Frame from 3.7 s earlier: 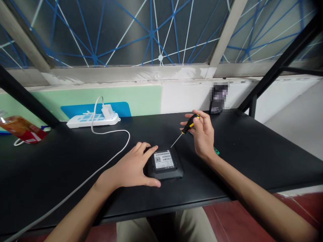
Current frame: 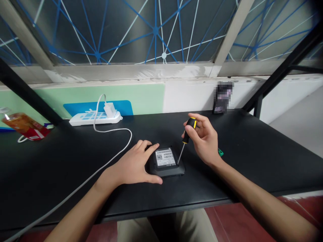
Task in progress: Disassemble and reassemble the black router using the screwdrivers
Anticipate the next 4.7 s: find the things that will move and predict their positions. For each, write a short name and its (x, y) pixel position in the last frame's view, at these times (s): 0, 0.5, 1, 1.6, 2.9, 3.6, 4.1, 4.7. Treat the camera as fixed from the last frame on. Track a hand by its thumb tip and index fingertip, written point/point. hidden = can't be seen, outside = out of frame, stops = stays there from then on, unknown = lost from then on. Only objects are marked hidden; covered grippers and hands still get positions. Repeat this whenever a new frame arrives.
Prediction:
yellow and black screwdriver: (186, 139) (186, 140) (187, 140) (187, 141) (187, 140) (187, 140) (188, 139) (176, 142)
right hand: (186, 127)/(189, 116) (186, 127)/(190, 118) (189, 126)/(190, 118) (189, 125)/(189, 119) (193, 123)/(190, 118) (189, 125)/(188, 117) (189, 127)/(191, 113) (177, 139)/(184, 126)

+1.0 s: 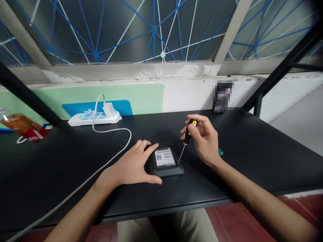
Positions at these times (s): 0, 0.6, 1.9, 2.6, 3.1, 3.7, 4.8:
yellow and black screwdriver: (186, 140) (186, 140) (187, 140) (187, 140) (187, 139) (175, 142) (174, 143)
right hand: (189, 125)/(189, 117) (188, 125)/(189, 118) (193, 123)/(189, 117) (188, 125)/(187, 116) (189, 126)/(191, 113) (176, 138)/(183, 126) (181, 136)/(180, 125)

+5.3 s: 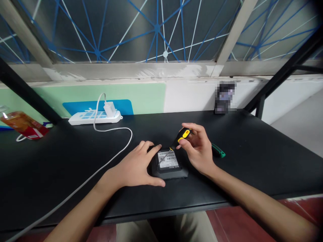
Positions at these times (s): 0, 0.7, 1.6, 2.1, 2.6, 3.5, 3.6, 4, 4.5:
yellow and black screwdriver: (176, 143) (176, 144) (176, 144) (176, 144) (192, 135) (188, 149) stops
green and black screwdriver: (216, 149) (216, 149) (216, 149) (216, 149) (216, 149) (216, 149) (216, 149) (215, 152) (220, 133)
right hand: (179, 140)/(183, 126) (176, 142)/(182, 127) (179, 139)/(180, 123) (182, 137)/(179, 125) (187, 123)/(188, 117) (205, 133)/(204, 128) (211, 138)/(213, 134) (212, 153)/(217, 147) (218, 122)/(216, 119)

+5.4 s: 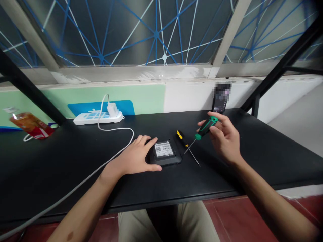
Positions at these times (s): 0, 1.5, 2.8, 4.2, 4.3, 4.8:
green and black screwdriver: (201, 132) (192, 137) (204, 142) (204, 135) (203, 134) (196, 131)
right hand: (209, 126)/(208, 115) (195, 138)/(194, 122) (211, 143)/(206, 135) (211, 135)/(210, 128) (210, 134)/(209, 127) (201, 131)/(198, 123)

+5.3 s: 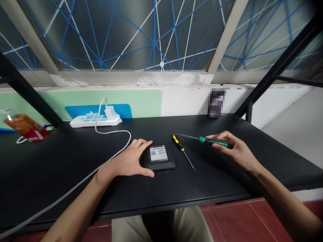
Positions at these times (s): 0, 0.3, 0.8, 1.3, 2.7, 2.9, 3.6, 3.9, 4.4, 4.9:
green and black screwdriver: (206, 141) (201, 143) (200, 143) stops
right hand: (212, 144)/(218, 141) (201, 147)/(206, 145) (175, 137)/(176, 132) (160, 140)/(163, 143) (161, 131)/(164, 143) (161, 132)/(165, 143) (166, 169)/(160, 140) (171, 177)/(160, 140) (170, 172)/(161, 137) (169, 173)/(159, 140)

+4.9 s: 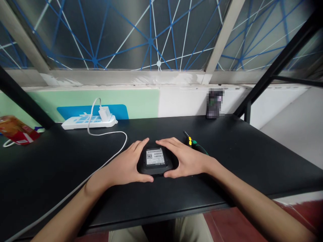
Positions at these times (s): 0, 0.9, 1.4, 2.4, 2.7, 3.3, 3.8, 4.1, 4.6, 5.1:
black router cover with white label: (156, 159) (156, 159) (156, 155) (163, 144) (163, 144) (165, 148) (163, 138) (165, 139) (166, 140) (163, 143)
black router base with green circuit board: hidden (157, 176) (153, 173) (125, 165) (128, 170) stops
left hand: (152, 180)/(150, 139) (150, 184)/(144, 134) (149, 183)/(141, 134) (122, 177)/(123, 137) (158, 163)/(156, 128) (165, 167)/(167, 132) (166, 156)/(159, 120) (171, 158)/(162, 118) (173, 159)/(164, 117) (163, 157)/(157, 121)
right hand: (166, 178)/(155, 142) (165, 177)/(157, 139) (166, 170)/(162, 135) (171, 158)/(169, 127) (170, 159)/(168, 127) (171, 165)/(165, 130) (169, 164)/(173, 117) (167, 166)/(171, 119) (168, 169)/(171, 119) (169, 165)/(169, 123)

